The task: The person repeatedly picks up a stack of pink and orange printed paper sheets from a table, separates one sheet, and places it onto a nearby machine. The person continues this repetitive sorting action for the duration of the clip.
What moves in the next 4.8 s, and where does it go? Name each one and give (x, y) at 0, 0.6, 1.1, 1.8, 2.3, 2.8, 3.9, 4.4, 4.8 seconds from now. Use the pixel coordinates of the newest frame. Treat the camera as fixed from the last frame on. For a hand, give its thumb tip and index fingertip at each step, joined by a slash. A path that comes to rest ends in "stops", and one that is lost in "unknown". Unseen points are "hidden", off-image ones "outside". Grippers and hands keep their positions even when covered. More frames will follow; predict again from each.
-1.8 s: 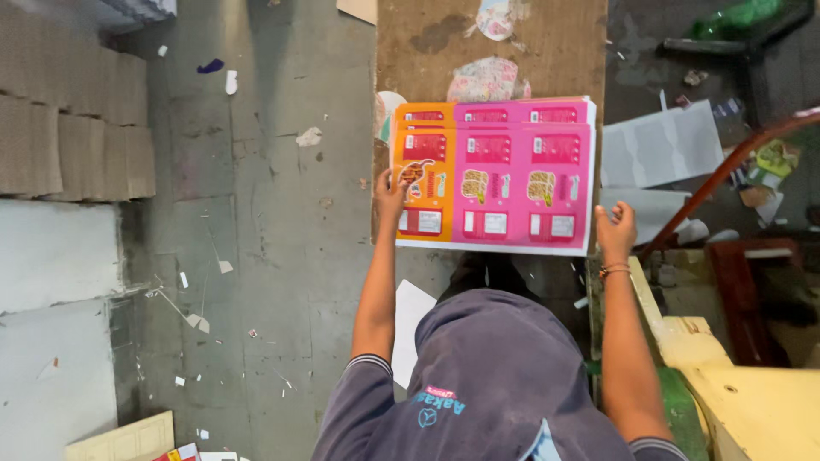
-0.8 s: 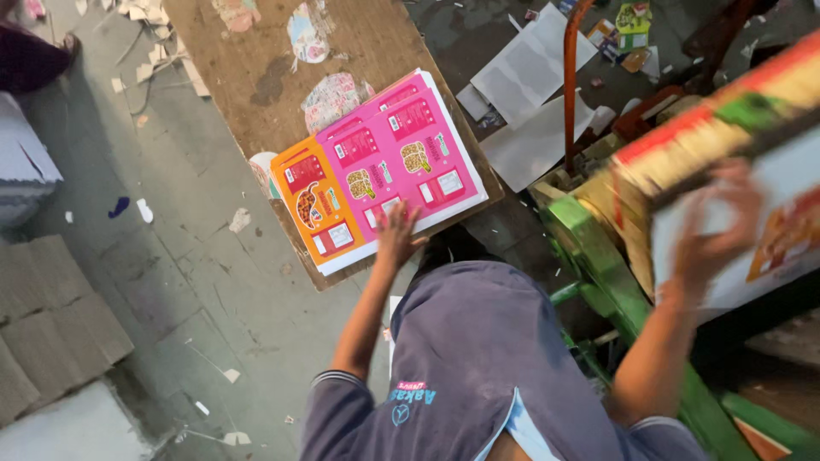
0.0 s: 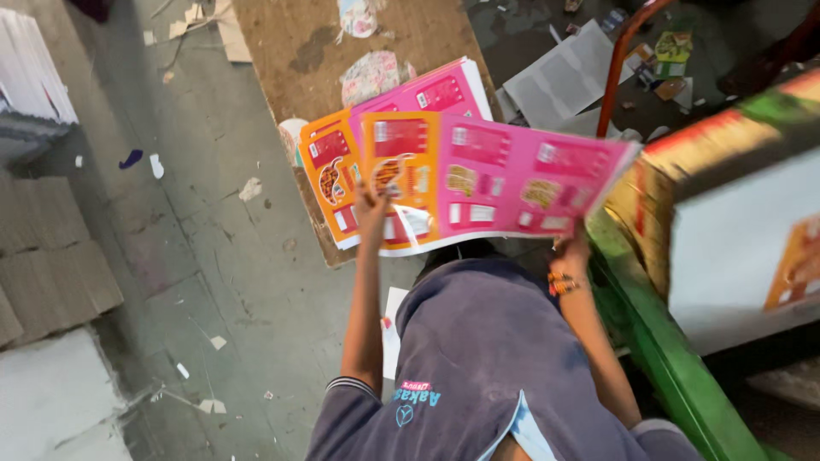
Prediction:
pink and orange printed sheet: (487, 183) (406, 144) (408, 151) (408, 151) (408, 151) hidden hidden hidden hidden
pink and orange printed sheet: (797, 262) hidden hidden (811, 220) (513, 165) (414, 148) (414, 145) (421, 144) hidden
pink and orange printed sheet: hidden hidden hidden hidden (804, 214) hidden hidden (670, 126) (449, 137)
left hand: (389, 180)/(367, 162) (344, 173)/(296, 168) (366, 241)/(328, 212) (460, 218)/(433, 190) (430, 181)/(420, 162) (351, 169)/(326, 156) (348, 181)/(301, 179) (588, 163)/(583, 147) (357, 174)/(337, 156)
right hand: (578, 204)/(568, 208) (496, 145)/(511, 139) (496, 184)/(509, 162) (749, 182)/(782, 188) (588, 231)/(575, 225) (505, 156)/(518, 146) (535, 195)/(550, 174) (626, 215)/(614, 195) (564, 162)/(564, 163)

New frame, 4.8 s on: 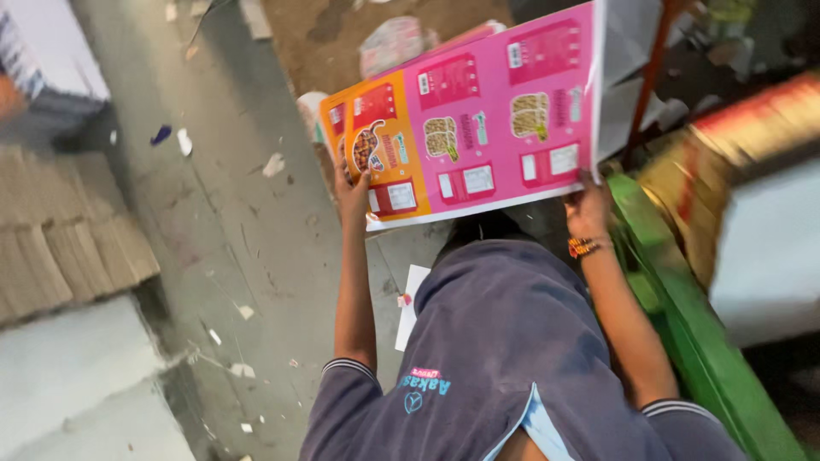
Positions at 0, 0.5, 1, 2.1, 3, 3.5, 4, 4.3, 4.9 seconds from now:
pink and orange printed sheet: (464, 125) (419, 118) (430, 121) (436, 134) hidden hidden hidden hidden hidden
pink and orange printed sheet: hidden hidden hidden (673, 73) (433, 128) (433, 136) (433, 136) (433, 136) hidden
pink and orange printed sheet: hidden hidden hidden outside outside outside outside outside (493, 107)
left hand: (370, 161)/(350, 142) (351, 186)/(318, 196) (367, 189)/(405, 197) (554, 130)/(544, 120) (357, 168)/(325, 164) (378, 226)/(356, 199) (447, 163)/(444, 151) (630, 154)/(630, 127) (362, 150)/(340, 132)
right hand: (583, 153)/(583, 154) (513, 140)/(548, 113) (351, 120)/(375, 91) (679, 224)/(661, 207) (537, 152)/(551, 149) (529, 170)/(541, 158) outside (708, 159)/(696, 142) (573, 111)/(584, 106)

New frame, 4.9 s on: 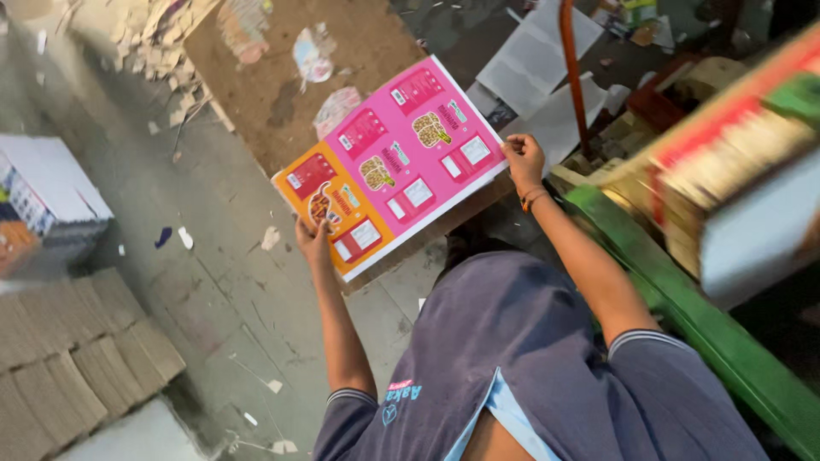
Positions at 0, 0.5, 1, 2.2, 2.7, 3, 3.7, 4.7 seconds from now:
pink and orange printed sheet: (389, 166) (355, 153) (395, 170) hidden hidden hidden hidden hidden
pink and orange printed sheet: hidden hidden hidden (409, 169) (388, 173) (382, 162) (394, 173) hidden
left hand: (324, 212)/(302, 201) (328, 210)/(298, 214) (337, 208)/(322, 204) (319, 220)/(298, 203) (318, 219)/(295, 212) (371, 131)/(346, 118) (437, 94)/(422, 80) (304, 206)/(289, 196)
right hand: (497, 132)/(505, 125) (471, 156)/(475, 150) (484, 167)/(495, 141) (518, 160)/(523, 158) (484, 170)/(496, 164) (487, 192)/(497, 191) (519, 219)/(512, 194) (499, 144)/(500, 140)

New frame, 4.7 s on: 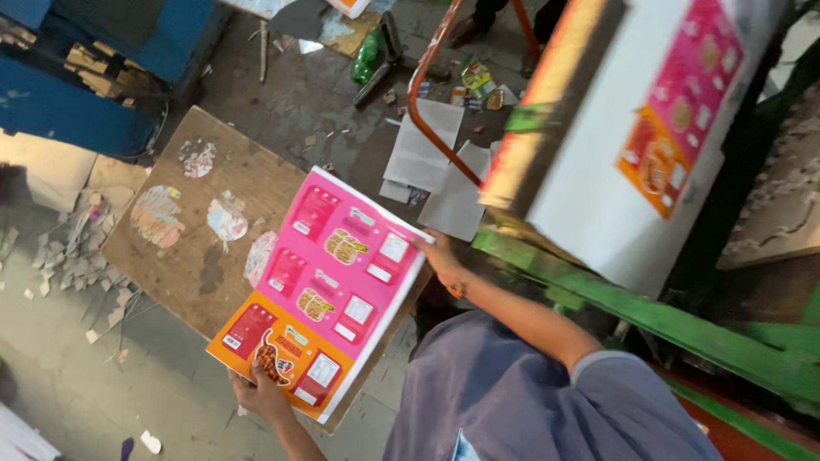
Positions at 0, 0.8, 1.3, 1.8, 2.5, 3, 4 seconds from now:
pink and orange printed sheet: (679, 113) hidden hidden (499, 186) (331, 294) stops
left hand: (254, 362)/(237, 359) (282, 347)/(257, 363) (351, 298)/(322, 298) (439, 223)/(443, 221) (273, 350)/(260, 356) (349, 382)/(294, 390) (367, 326)/(330, 315)
right hand: (410, 233)/(410, 228) (397, 269)/(402, 246) (533, 313)/(529, 271) (483, 245)/(486, 231) (396, 243)/(396, 227) (414, 283)/(415, 238) (718, 115)/(743, 96)

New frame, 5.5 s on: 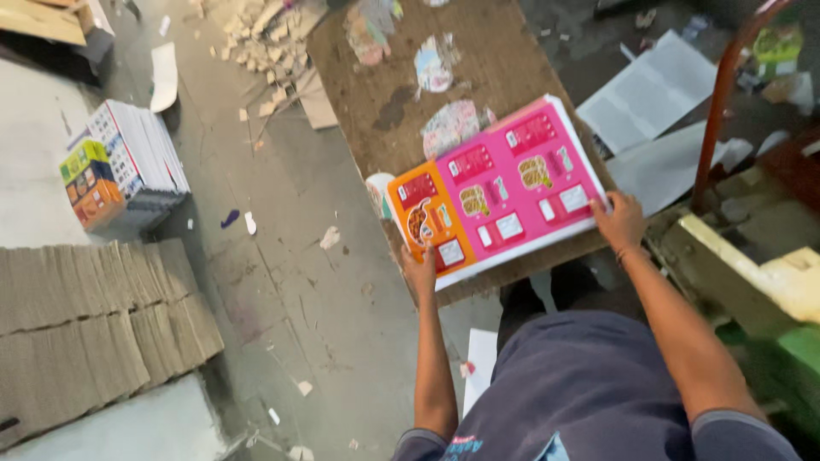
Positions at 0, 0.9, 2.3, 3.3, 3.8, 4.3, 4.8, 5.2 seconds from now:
pink and orange printed sheet: (493, 192) (510, 212) hidden hidden hidden hidden hidden hidden
pink and orange printed sheet: outside outside (500, 194) (604, 235) (604, 235) hidden hidden hidden
pink and orange printed sheet: hidden hidden hidden outside (675, 187) (490, 207) stops
left hand: (430, 235)/(397, 236) (703, 273)/(711, 232) (427, 227)/(388, 216) (666, 266)/(668, 246) (546, 199)/(538, 202) (404, 236)/(389, 226) (418, 228)/(385, 226) (426, 227)/(394, 235)
right hand: (585, 191)/(601, 187) outside (602, 195)/(608, 191) outside (740, 285)/(717, 279) (618, 173)/(604, 173) (596, 192)/(614, 173) (620, 200)/(641, 175)

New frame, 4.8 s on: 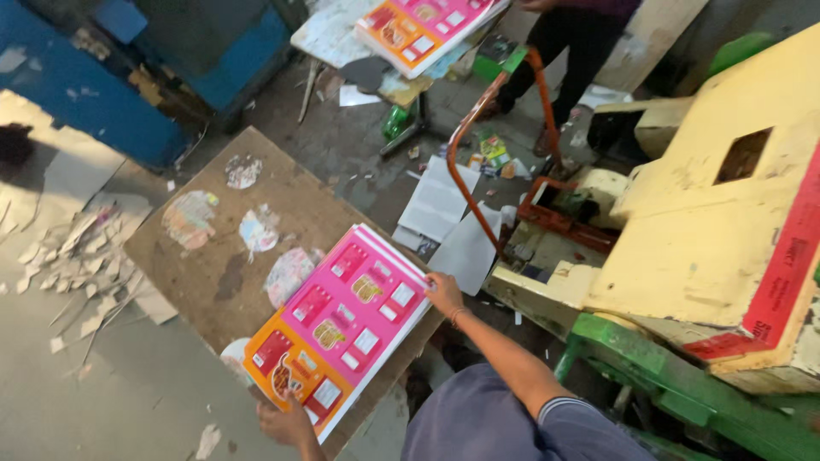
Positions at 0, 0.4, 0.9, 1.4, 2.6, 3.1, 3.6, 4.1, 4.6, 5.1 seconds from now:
pink and orange printed sheet: hidden hidden (682, 184) (421, 290) (342, 319) (342, 319) (342, 319) (342, 319) hidden hidden
pink and orange printed sheet: hidden hidden (603, 106) (603, 106) hidden hidden (488, 230) (351, 322) (339, 320) (338, 318)
left hand: (286, 381)/(250, 395) (294, 375)/(264, 399) (474, 308)/(462, 290) (357, 347)/(324, 346) (331, 431)/(300, 431) (371, 359)/(346, 349) (452, 271)/(449, 264) (289, 388)/(255, 381) (287, 373)/(251, 383) (296, 372)/(257, 380)
right hand: (415, 284)/(420, 266) (428, 285)/(434, 262) (665, 190)/(678, 182) (521, 316)/(513, 327) (431, 307)/(436, 293) (623, 383)/(573, 351) (533, 283)/(505, 287) (429, 285)/(426, 279) (427, 299)/(433, 286) (431, 313)/(441, 282)

